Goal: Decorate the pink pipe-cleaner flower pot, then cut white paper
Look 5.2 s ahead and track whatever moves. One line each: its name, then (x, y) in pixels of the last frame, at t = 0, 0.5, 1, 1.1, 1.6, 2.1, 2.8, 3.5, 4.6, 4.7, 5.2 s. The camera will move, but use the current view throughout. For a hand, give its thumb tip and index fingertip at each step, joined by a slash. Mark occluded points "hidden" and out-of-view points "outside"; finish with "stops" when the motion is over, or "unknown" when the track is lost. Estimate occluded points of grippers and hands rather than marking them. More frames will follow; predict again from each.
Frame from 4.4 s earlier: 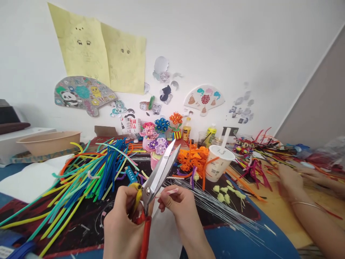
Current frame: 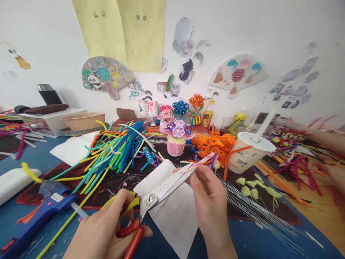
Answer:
scissors with red and yellow handles: (152, 199) (152, 199) (153, 199) (153, 199) (150, 205) (132, 201) (162, 172) (135, 162) (170, 182) (171, 182) (172, 185)
short pink pipe-cleaner piece: (194, 165) (196, 164) (194, 163) (195, 165) (190, 163) (180, 182) (175, 177) (179, 176) (213, 163) (216, 164) (218, 166)
right hand: (190, 174)/(187, 171) (192, 173)/(189, 172) (188, 173)/(187, 172) (184, 174)/(184, 173) (183, 176)/(176, 171) (175, 192)/(172, 194) (169, 187)/(170, 198) (175, 180)/(174, 190) (199, 170)/(197, 165) (200, 170)/(198, 164) (204, 171)/(203, 162)

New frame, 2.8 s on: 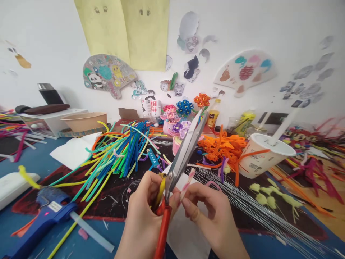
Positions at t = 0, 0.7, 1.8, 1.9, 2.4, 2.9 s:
scissors with red and yellow handles: (171, 180) (140, 167) (179, 189) (180, 189) (181, 193) (181, 193)
short pink pipe-cleaner piece: (187, 185) (190, 184) (231, 170) (234, 172) stops
left hand: (182, 192)/(167, 196) (148, 177)/(133, 182) (169, 203)/(163, 193) (170, 204)/(164, 194) (171, 204)/(164, 198) (168, 205)/(165, 197)
right hand: (180, 197)/(181, 209) (185, 188)/(184, 199) (214, 178)/(211, 172) (215, 178)/(212, 170) (219, 179)/(216, 168) (219, 178)/(216, 169)

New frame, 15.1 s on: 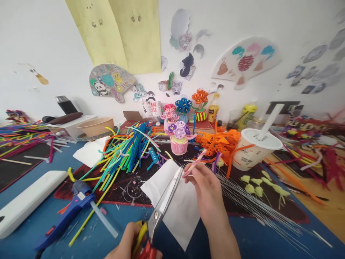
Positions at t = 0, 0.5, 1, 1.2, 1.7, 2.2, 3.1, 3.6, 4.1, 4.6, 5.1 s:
scissors with red and yellow handles: hidden (164, 182) (158, 163) (153, 172) (156, 179) (157, 181) (157, 181) (158, 180) (159, 178) (162, 177) (163, 177)
short pink pipe-cleaner piece: (195, 163) (183, 164) (182, 153) (185, 150) (189, 148) (189, 150) (187, 149) (190, 148) stops
right hand: (191, 167)/(189, 173) (180, 167)/(180, 169) (179, 157)/(180, 160) (182, 155)/(183, 158) (186, 152)/(186, 155) (186, 153)/(186, 155) (187, 152)/(186, 154) (189, 152)/(188, 154) (189, 152)/(188, 154) (186, 155)/(184, 155) (188, 155)/(185, 156)

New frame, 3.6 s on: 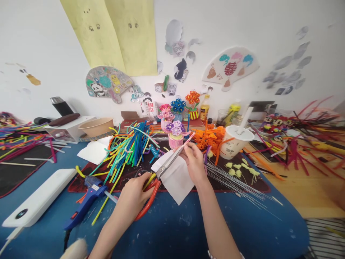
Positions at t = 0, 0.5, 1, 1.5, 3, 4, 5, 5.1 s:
scissors with red and yellow handles: (161, 170) (162, 169) (164, 167) (165, 168) (163, 150) (174, 150) (162, 147) (163, 148)
short pink pipe-cleaner piece: (186, 142) (186, 143) (185, 142) (187, 142) (178, 153) (182, 150) hidden hidden
left hand: (156, 182)/(154, 184) (158, 183)/(153, 178) (161, 181)/(157, 177) (161, 180)/(157, 180) (174, 164)/(167, 163) (178, 164)/(173, 163) (167, 160)/(160, 157) (167, 161)/(160, 158)
right hand: (185, 145)/(185, 147) (185, 146)/(184, 147) (183, 148)/(182, 149) (185, 148)/(183, 149) (177, 155)/(177, 158) (176, 156)/(176, 161) (168, 171)/(164, 171) (160, 180)/(162, 179)

